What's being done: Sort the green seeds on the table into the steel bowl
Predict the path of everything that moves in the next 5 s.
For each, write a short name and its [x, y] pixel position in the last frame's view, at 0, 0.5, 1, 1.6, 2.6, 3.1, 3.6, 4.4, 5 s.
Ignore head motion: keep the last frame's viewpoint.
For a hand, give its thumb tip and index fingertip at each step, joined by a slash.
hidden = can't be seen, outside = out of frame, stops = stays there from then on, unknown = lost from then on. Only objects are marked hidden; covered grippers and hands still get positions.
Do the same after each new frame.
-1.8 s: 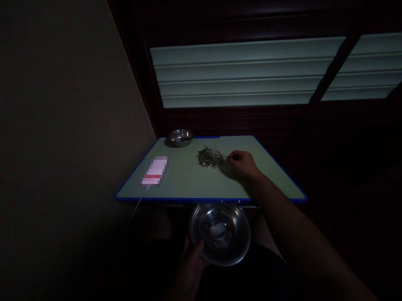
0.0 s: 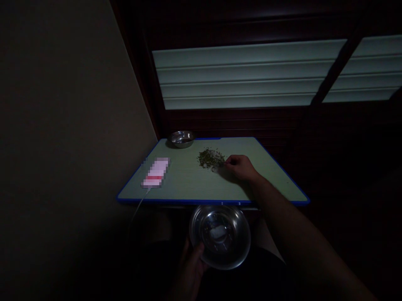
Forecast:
clear plastic scraper: [220, 166] [219, 164] [218, 164] [217, 167] [216, 171] [215, 180] [217, 189] [219, 190] [218, 186]
right hand: [225, 165]/[226, 167] [224, 164]/[224, 166] [223, 165]/[223, 166] [221, 166]/[222, 168] [219, 172]/[220, 171] [216, 182]/[216, 179] [220, 190]/[218, 186] [223, 191]/[221, 187] [222, 188]/[222, 183]

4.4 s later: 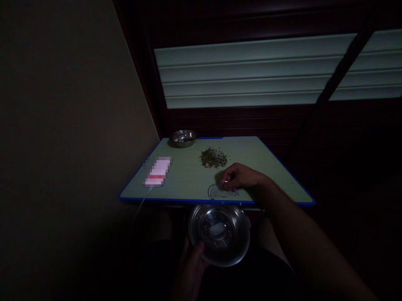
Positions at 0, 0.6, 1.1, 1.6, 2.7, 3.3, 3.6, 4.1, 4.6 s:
clear plastic scraper: [220, 189] [219, 185] [225, 190] [219, 173] [221, 163] [225, 163] stops
right hand: [224, 191]/[223, 186] [224, 187]/[224, 183] [228, 191]/[227, 187] [226, 172]/[227, 172] [228, 163]/[228, 165] stops

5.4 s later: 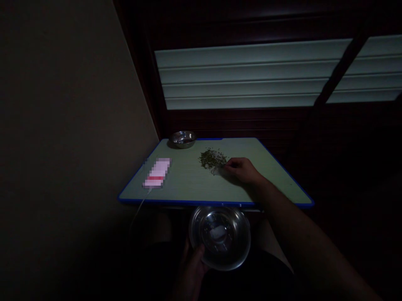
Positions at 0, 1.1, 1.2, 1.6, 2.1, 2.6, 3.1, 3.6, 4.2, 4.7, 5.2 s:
clear plastic scraper: [219, 168] [220, 191] [221, 192] [222, 193] [223, 193] [223, 161] [221, 163] [220, 166] stops
right hand: [224, 167]/[226, 170] [222, 192]/[220, 187] [223, 193]/[221, 188] [224, 194]/[222, 188] [226, 193]/[223, 189] [229, 161]/[229, 163] [227, 164]/[225, 164] [225, 166]/[224, 167] stops

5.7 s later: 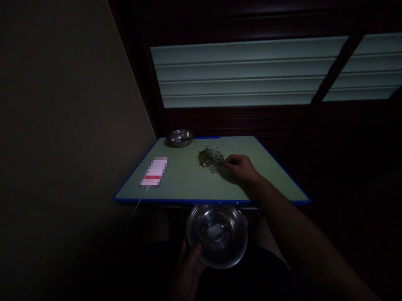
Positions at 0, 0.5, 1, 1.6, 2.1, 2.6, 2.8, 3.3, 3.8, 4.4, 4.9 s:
clear plastic scraper: [219, 166] [218, 166] [217, 167] [217, 167] [217, 167] [217, 168] [217, 168] [217, 170] [216, 176] [214, 187] [214, 193]
right hand: [223, 164]/[224, 165] [223, 164]/[223, 166] [222, 165]/[222, 166] [221, 165]/[222, 166] [222, 165]/[222, 166] [222, 165]/[222, 167] [222, 166]/[222, 167] [221, 167]/[222, 168] [218, 176]/[221, 175] [217, 186]/[218, 185] [217, 193]/[218, 190]

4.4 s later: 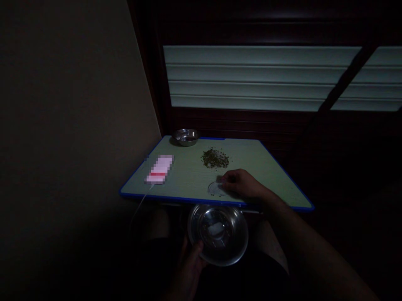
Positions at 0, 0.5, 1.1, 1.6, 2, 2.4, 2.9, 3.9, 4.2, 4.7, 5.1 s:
clear plastic scraper: [218, 187] [218, 194] [221, 163] [223, 165] [222, 168] [225, 164] [221, 167] [224, 165] [224, 166] [223, 168] [221, 169]
right hand: [221, 187]/[222, 186] [221, 194]/[222, 191] [226, 162]/[229, 164] [229, 166]/[229, 168] [228, 169]/[227, 170] [232, 165]/[232, 166] [226, 167]/[227, 169] [230, 165]/[229, 167] [230, 166]/[229, 167] [228, 167]/[228, 169] [226, 168]/[226, 170]

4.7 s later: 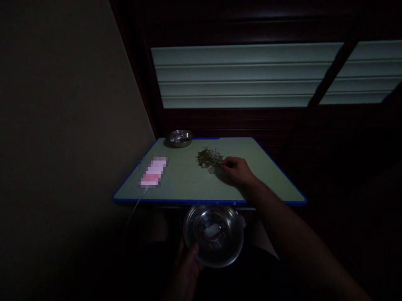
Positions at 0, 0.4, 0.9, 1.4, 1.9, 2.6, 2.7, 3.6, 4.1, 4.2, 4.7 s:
clear plastic scraper: [217, 167] [215, 169] [213, 171] [213, 180] [212, 187] [210, 180] [209, 188] [214, 192] [218, 162] stops
right hand: [221, 166]/[222, 168] [220, 168]/[220, 169] [218, 170]/[219, 172] [216, 180]/[218, 179] [213, 186]/[214, 184] [211, 181]/[213, 179] [211, 187]/[211, 184] [216, 189]/[216, 187] [224, 162]/[224, 162] [224, 162]/[223, 163] [221, 164]/[221, 164]

